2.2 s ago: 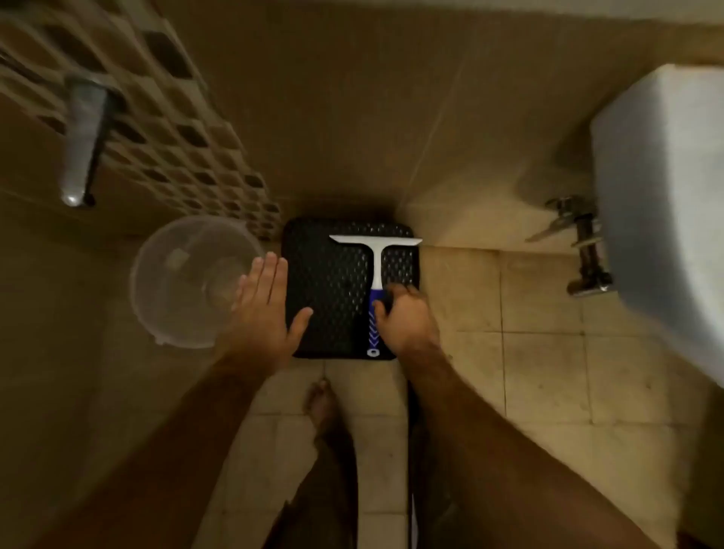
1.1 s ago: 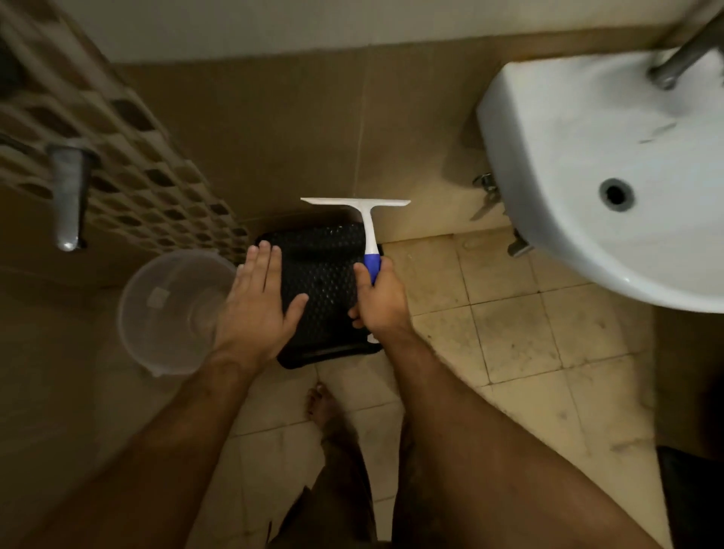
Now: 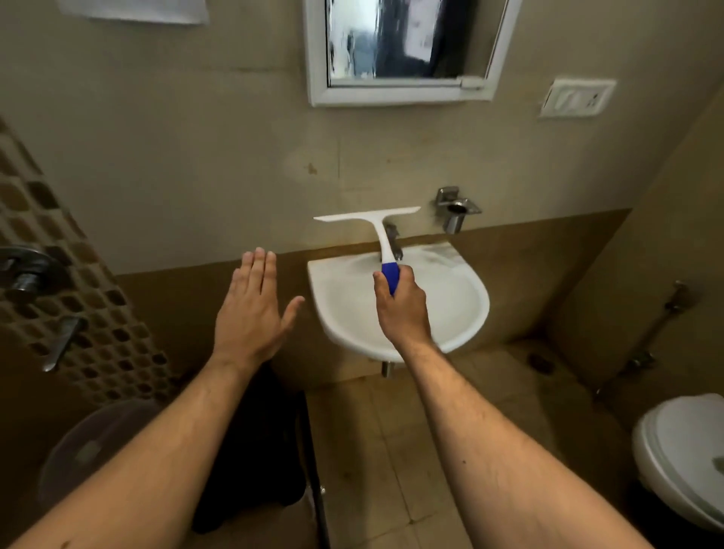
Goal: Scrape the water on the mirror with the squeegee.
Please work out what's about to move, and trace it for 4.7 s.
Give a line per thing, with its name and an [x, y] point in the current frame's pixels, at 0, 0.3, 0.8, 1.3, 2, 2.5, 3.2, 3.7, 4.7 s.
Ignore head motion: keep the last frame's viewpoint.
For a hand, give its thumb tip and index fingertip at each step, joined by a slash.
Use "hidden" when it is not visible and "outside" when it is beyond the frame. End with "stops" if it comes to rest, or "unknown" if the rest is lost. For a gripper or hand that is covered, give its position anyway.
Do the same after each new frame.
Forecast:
white squeegee with blue handle: [385, 247] [420, 161] [429, 51] outside outside outside outside outside outside
left hand: [299, 292]/[264, 250] [322, 202]/[282, 152] [331, 88]/[289, 27] outside outside outside outside outside outside
right hand: [378, 270]/[385, 273] [414, 190]/[421, 195] [421, 83]/[428, 84] outside outside outside outside outside outside

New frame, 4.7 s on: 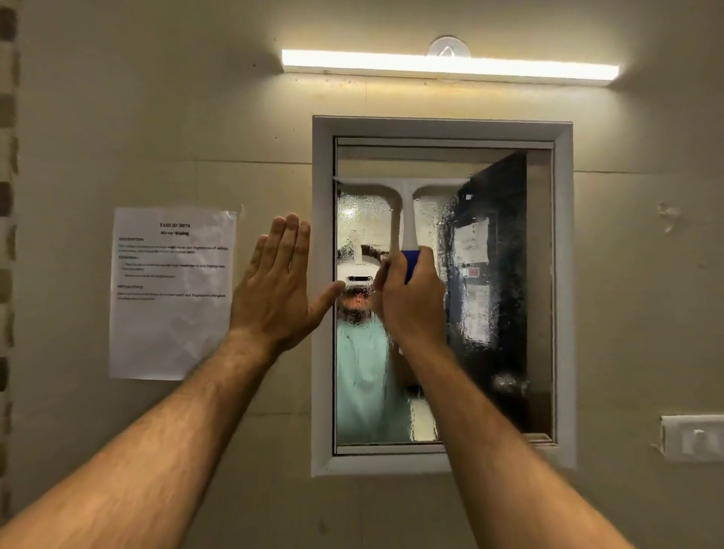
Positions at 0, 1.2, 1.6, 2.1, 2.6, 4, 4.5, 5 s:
white squeegee with blue handle: [408, 230] [409, 267] [410, 233] [410, 235] [411, 267] [411, 321] [411, 335] [409, 332]
left hand: [338, 282]/[299, 220] [337, 286]/[302, 228] [333, 281]/[299, 226] [337, 293]/[297, 232] [336, 309]/[295, 251] [329, 356]/[288, 298] [328, 378]/[287, 321] [327, 391]/[286, 335]
right hand: [398, 251]/[398, 255] [396, 291]/[400, 293] [400, 256]/[403, 261] [397, 260]/[400, 263] [398, 291]/[401, 294] [400, 346]/[403, 348] [400, 360]/[401, 364] [398, 357]/[400, 359]

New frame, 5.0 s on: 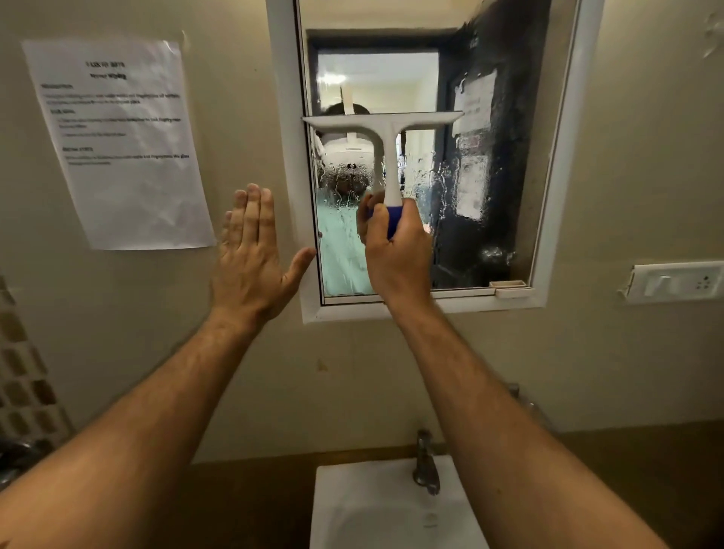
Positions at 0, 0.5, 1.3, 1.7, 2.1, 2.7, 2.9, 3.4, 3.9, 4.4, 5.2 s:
white squeegee with blue handle: [391, 178] [392, 195] [391, 229] [393, 212] [391, 263] [393, 277] [392, 244] [392, 264] [394, 292] [393, 323] [397, 286]
left hand: [309, 244]/[260, 191] [309, 237]/[259, 181] [306, 250]/[257, 194] [313, 251]/[264, 194] [314, 251]/[264, 192] [317, 258]/[269, 200] [319, 261]/[272, 202] [322, 269]/[276, 210] [319, 293]/[273, 237] [318, 296]/[273, 240] [324, 295]/[277, 236]
right hand: [380, 204]/[383, 209] [382, 221]/[384, 224] [388, 250]/[383, 247] [396, 234]/[382, 245] [394, 291]/[382, 287] [395, 303]/[381, 311] [396, 267]/[384, 264] [395, 290]/[382, 291] [395, 318]/[385, 331] [395, 352]/[385, 363] [396, 314]/[387, 324]

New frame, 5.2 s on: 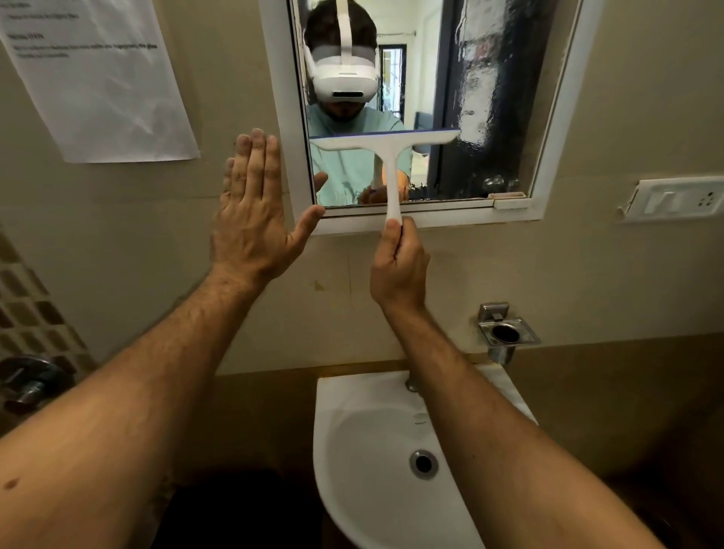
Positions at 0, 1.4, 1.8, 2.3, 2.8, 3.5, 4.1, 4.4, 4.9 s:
white squeegee with blue handle: [393, 191] [392, 245] [394, 189] [394, 196] [397, 210] [390, 107] [396, 38] [401, 108] [392, 13]
left hand: [316, 200]/[264, 136] [323, 205]/[270, 139] [329, 189]/[275, 120] [316, 191]/[261, 123] [327, 194]/[272, 125] [322, 160]/[264, 87] [320, 120]/[254, 33] [309, 103]/[242, 17] [304, 59]/outside
right hand: [391, 221]/[382, 232] [390, 272]/[383, 284] [397, 217]/[387, 231] [394, 223]/[386, 235] [395, 238]/[388, 246] [393, 136]/[390, 133] [397, 60]/[387, 84] [401, 137]/[392, 145] [392, 44]/[382, 65]

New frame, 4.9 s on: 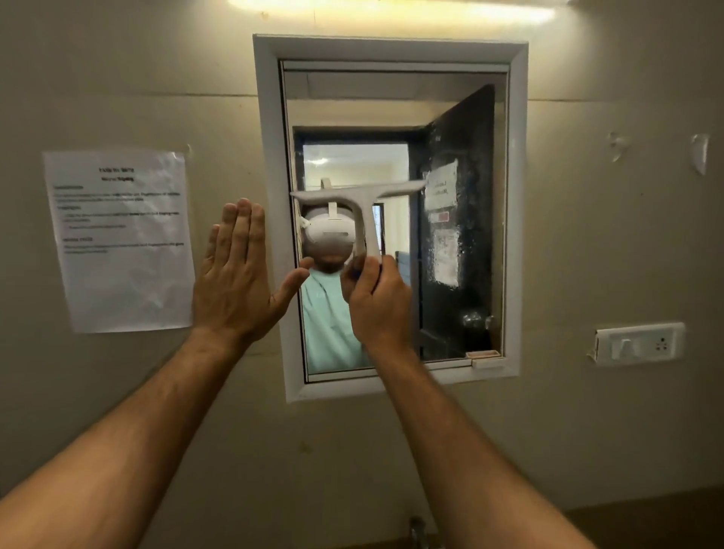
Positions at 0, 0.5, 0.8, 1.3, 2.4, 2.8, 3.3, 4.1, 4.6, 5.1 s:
white squeegee with blue handle: [370, 235] [362, 196] [375, 203] [366, 222] [371, 286] [390, 237] [395, 268] [417, 234] [419, 271] [423, 326]
left hand: [303, 267]/[252, 207] [303, 254]/[252, 195] [302, 249]/[252, 188] [300, 243]/[250, 183] [319, 271]/[270, 213] [342, 276]/[291, 212] [364, 266]/[314, 206] [378, 270]/[334, 208] [373, 284]/[332, 222] [366, 303]/[326, 242]
right hand: [371, 257]/[364, 265] [363, 214]/[357, 226] [372, 221]/[365, 233] [363, 240]/[359, 248] [366, 308]/[360, 307] [388, 256]/[377, 264] [397, 292]/[385, 302] [419, 255]/[407, 266] [424, 297]/[411, 295] [429, 352]/[410, 346]

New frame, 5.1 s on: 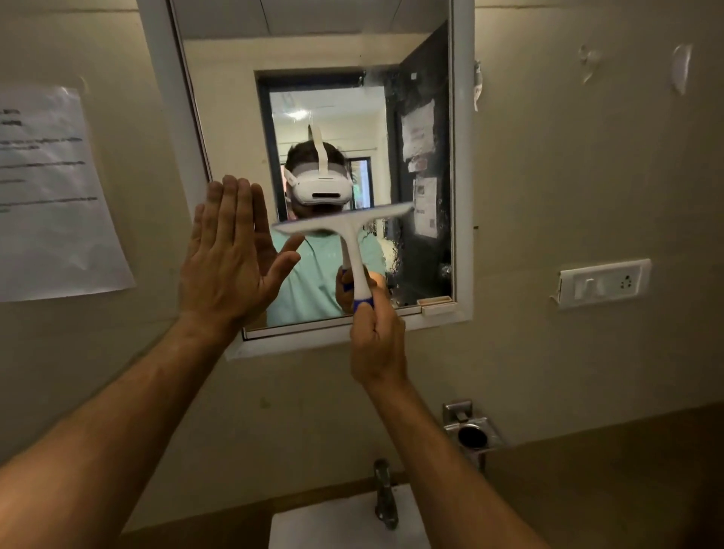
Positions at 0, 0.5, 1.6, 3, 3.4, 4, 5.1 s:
white squeegee with blue handle: [358, 272] [360, 311] [381, 334] [379, 344] [378, 362] [387, 365] [367, 250]
left hand: [293, 250]/[240, 182] [296, 272]/[243, 203] [311, 289]/[263, 228] [313, 286]/[263, 224] [308, 302]/[260, 237] [329, 310]/[283, 246] [302, 265]/[247, 200]
right hand: [361, 298]/[346, 294] [368, 335]/[354, 351] [387, 360]/[374, 376] [386, 368]/[372, 387] [388, 388]/[374, 406] [394, 391]/[381, 409] [374, 272]/[361, 284]

